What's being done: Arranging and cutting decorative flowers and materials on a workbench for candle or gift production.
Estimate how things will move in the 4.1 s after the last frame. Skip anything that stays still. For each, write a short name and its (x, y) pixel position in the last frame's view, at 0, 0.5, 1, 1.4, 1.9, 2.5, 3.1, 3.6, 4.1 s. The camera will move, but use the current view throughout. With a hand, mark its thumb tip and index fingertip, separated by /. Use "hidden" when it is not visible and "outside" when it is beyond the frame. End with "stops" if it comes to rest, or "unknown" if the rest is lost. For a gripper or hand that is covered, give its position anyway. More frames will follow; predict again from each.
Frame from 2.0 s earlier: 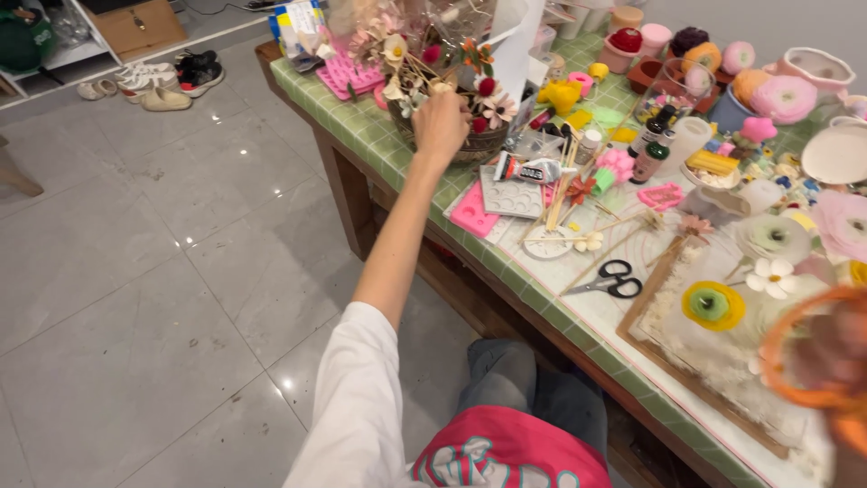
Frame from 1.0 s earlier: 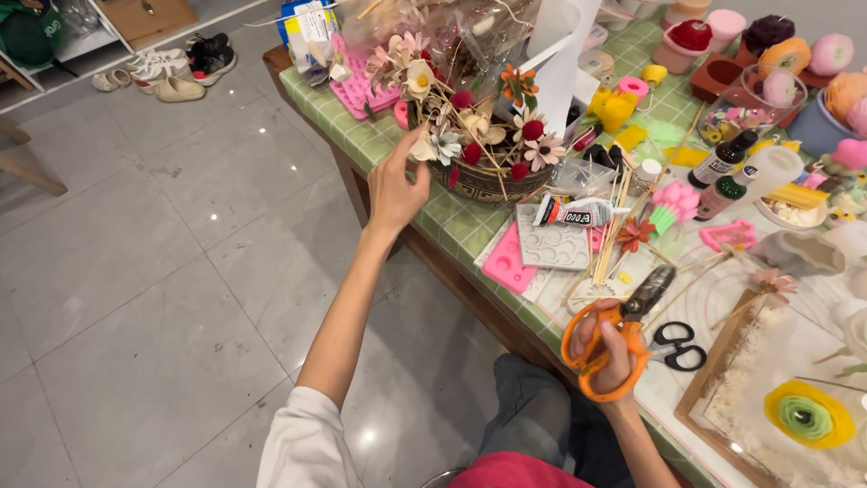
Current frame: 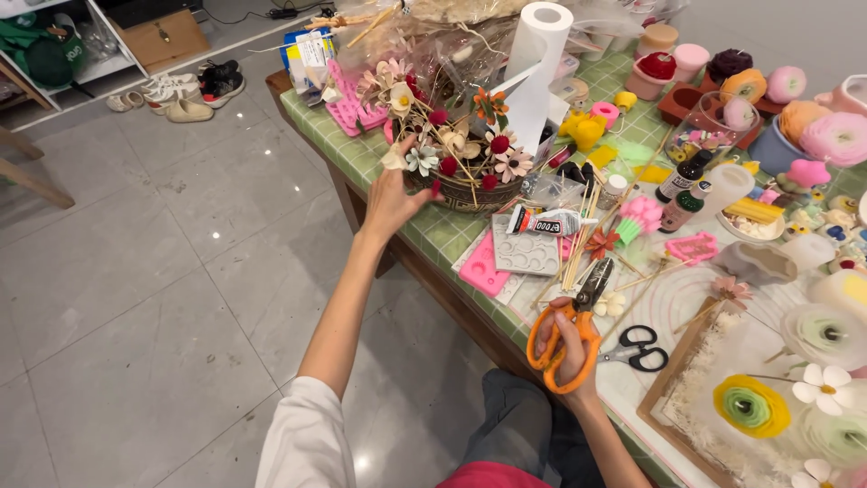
wrapped bouquet of fluffy cream grass: (454, 7) (454, 7) (454, 7) (454, 7) (454, 7) (454, 7) (454, 7) outside outside
left hand: (442, 199)/(412, 137) (407, 180)/(398, 133) (432, 27)/(427, 23) (475, 52)/(460, 66) (489, 0)/(494, 7) outside (400, 45)/outside (384, 20)/(378, 18) outside
right hand: (562, 313)/(553, 305) (564, 310)/(556, 301) (565, 312)/(556, 303) (564, 316)/(556, 308) (568, 319)/(559, 310) (572, 323)/(565, 312) (573, 328)/(567, 317) (566, 326)/(558, 313) (567, 326)/(560, 313)

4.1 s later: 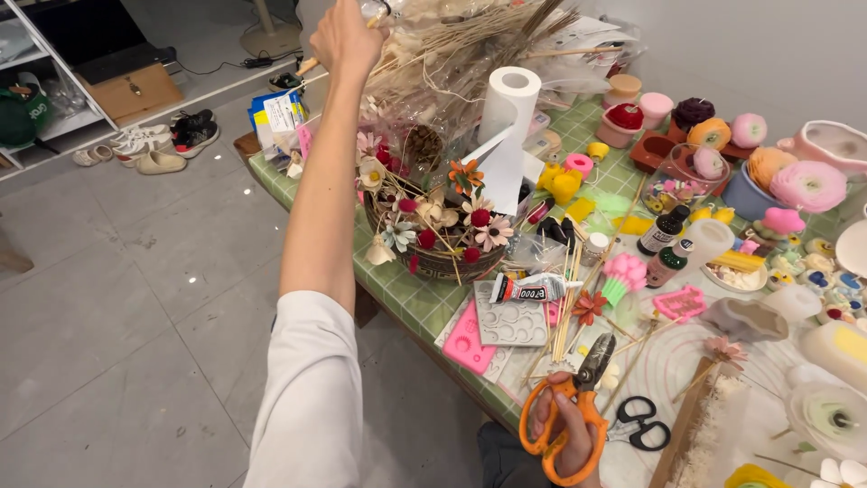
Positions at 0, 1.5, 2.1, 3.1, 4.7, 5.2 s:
orange-handled shears: (572, 404) (575, 388) (579, 218) (515, 109) (554, 106) (606, 46)
wrapped bouquet of fluffy cream grass: (393, 5) hidden outside outside outside outside
small dried flowers in clear sleeve: hidden hidden hidden hidden (522, 120) (543, 82)
right hand: (561, 395)/(552, 379) (563, 376)/(555, 365) (556, 207)/(558, 208) (505, 96)/(505, 99) (545, 99)/(558, 109) (597, 30)/(609, 34)

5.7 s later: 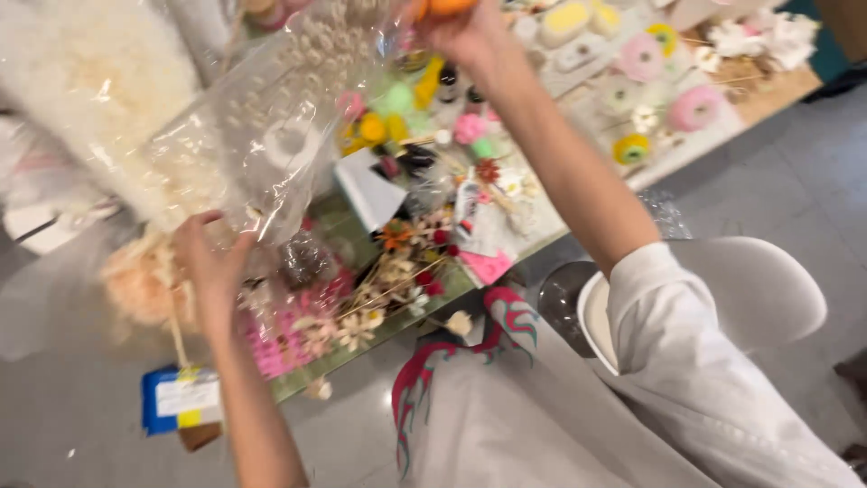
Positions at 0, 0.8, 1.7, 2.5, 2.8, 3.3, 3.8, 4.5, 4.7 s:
orange-handled shears: (444, 5) (589, 144) (677, 240) (721, 127) (797, 159) stops
wrapped bouquet of fluffy cream grass: (108, 102) (437, 41) hidden hidden hidden hidden hidden hidden hidden
small dried flowers in clear sleeve: (291, 95) (513, 249) (572, 306) (650, 233) (679, 184) (683, 151) (674, 157) (673, 176) (669, 168)
left hand: (258, 229)/(221, 215) (565, 195)/(538, 169) (610, 382)/(582, 359) (647, 232)/(644, 224) (694, 192)/(689, 183) (763, 206)/(749, 191) (714, 211)/(702, 191) (707, 192)/(705, 186) (701, 198)/(700, 192)
right hand: outside (529, 142)/(526, 168) (656, 263)/(628, 242) (710, 135)/(707, 101) (749, 201)/(728, 171) (718, 172)/(719, 176) (714, 169)/(707, 171) (708, 187)/(704, 192) (711, 183)/(708, 187)

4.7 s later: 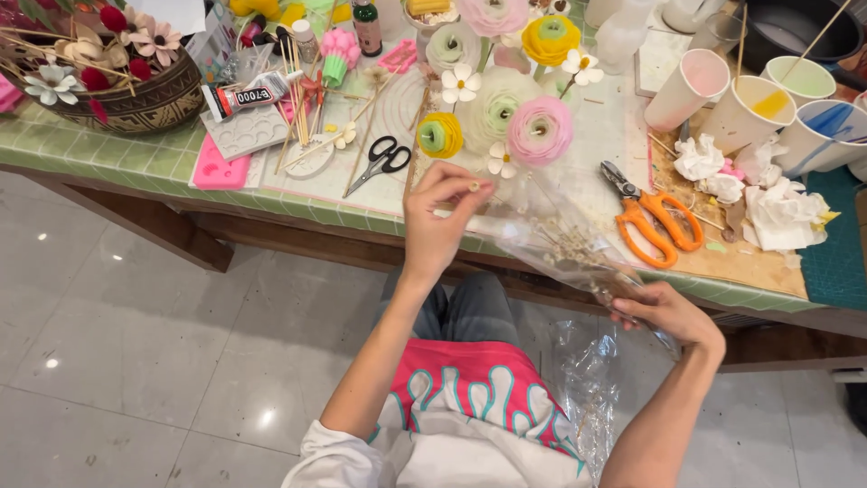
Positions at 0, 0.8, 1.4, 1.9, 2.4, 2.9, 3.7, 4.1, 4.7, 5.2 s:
small dried flowers in clear sleeve: (576, 251) (578, 258) (580, 267) (589, 270) (595, 268) (585, 266) (622, 273) (702, 257) (662, 258) (701, 263)
single thin dried flower stem: hidden hidden (548, 230) (560, 231) (532, 195) (537, 212) hidden hidden hidden (381, 193)
left hand: (492, 194)/(493, 182) (505, 204)/(506, 198) (519, 221)/(523, 212) (554, 236)/(560, 221) (496, 175)/(501, 166) (495, 176)/(500, 164) unknown
right hand: (615, 307)/(612, 316) (619, 315)/(612, 317) (619, 318)/(614, 320) (621, 322)/(616, 322) (624, 320)/(620, 321) (620, 320)/(620, 326) (649, 324)/(642, 319) (649, 306)/(641, 292) (610, 314)/(602, 302) (644, 298)/(633, 287)

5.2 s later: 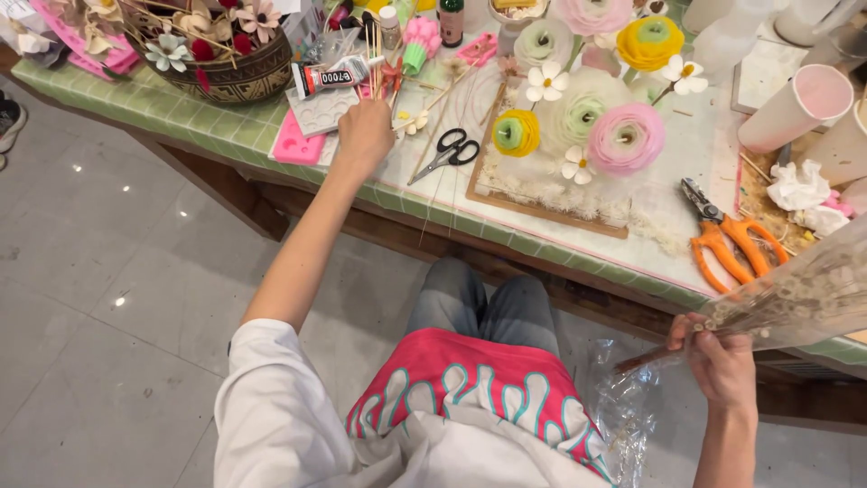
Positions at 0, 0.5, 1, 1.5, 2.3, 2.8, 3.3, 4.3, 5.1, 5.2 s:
orange-handled shears: (725, 237) (725, 237) (725, 237) (725, 237) (721, 244) (735, 243) (643, 271) (418, 165) stops
small dried flowers in clear sleeve: (779, 306) (789, 290) (826, 272) (835, 153) (599, 186) stops
cream flower on a wooden stick: (413, 121) (444, 63) hidden hidden hidden hidden (439, 23) (348, 49) (325, 34) (336, 35)
left hand: (379, 129)/(380, 124) (434, 103)/(437, 101) (502, 88)/(503, 88) (498, 94)/(503, 95) (494, 93)/(501, 94) (514, 81)/(517, 79) (495, 83)/(497, 79) (432, 119)/(432, 117) (421, 110)/(418, 108) (423, 110)/(420, 108)
right hand: (704, 334)/(693, 321) (708, 332)/(697, 319) (742, 319)/(723, 299) (767, 203)/(744, 206) (726, 232)/(743, 214) (734, 267)/(754, 221) (624, 299)/(586, 278) (428, 144)/(412, 164) (419, 151)/(408, 163) (416, 154)/(407, 164)

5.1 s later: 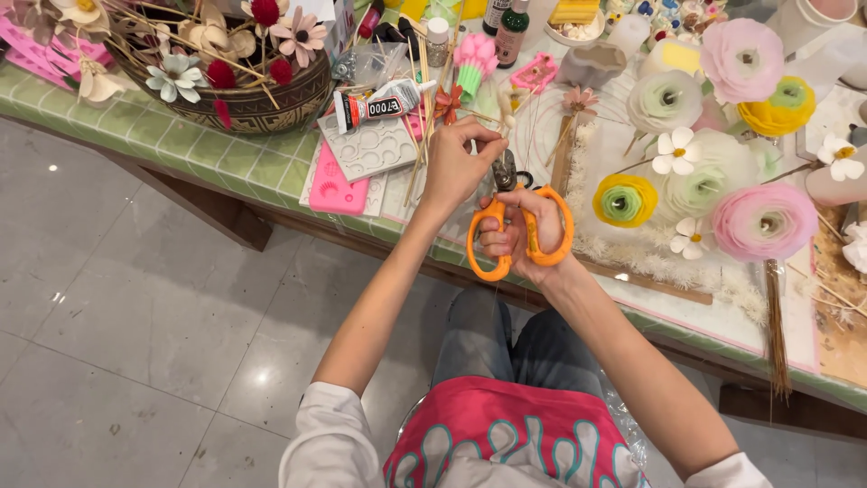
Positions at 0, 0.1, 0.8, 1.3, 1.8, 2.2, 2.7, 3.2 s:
orange-handled shears: (516, 217) (512, 215) (510, 207) (510, 206) (589, 154) (603, 162) (608, 160) (620, 161)
cream flower on a wooden stick: (507, 103) (527, 109) (516, 108) (486, 95) (501, 150) (508, 162) (507, 157) (521, 163)
left hand: (505, 143)/(499, 139) (508, 143)/(503, 140) (492, 130)/(488, 128) (475, 124)/(469, 124) (475, 201)/(473, 194) (481, 208)/(480, 200) (478, 202)/(477, 196) (486, 210)/(486, 203)
right hand: (504, 194)/(487, 206) (498, 196)/(484, 206) (507, 175)/(489, 194) (491, 186)/(488, 203) (537, 165)/(558, 136) (538, 169)/(569, 141) (533, 167)/(573, 138) (534, 188)/(581, 146)

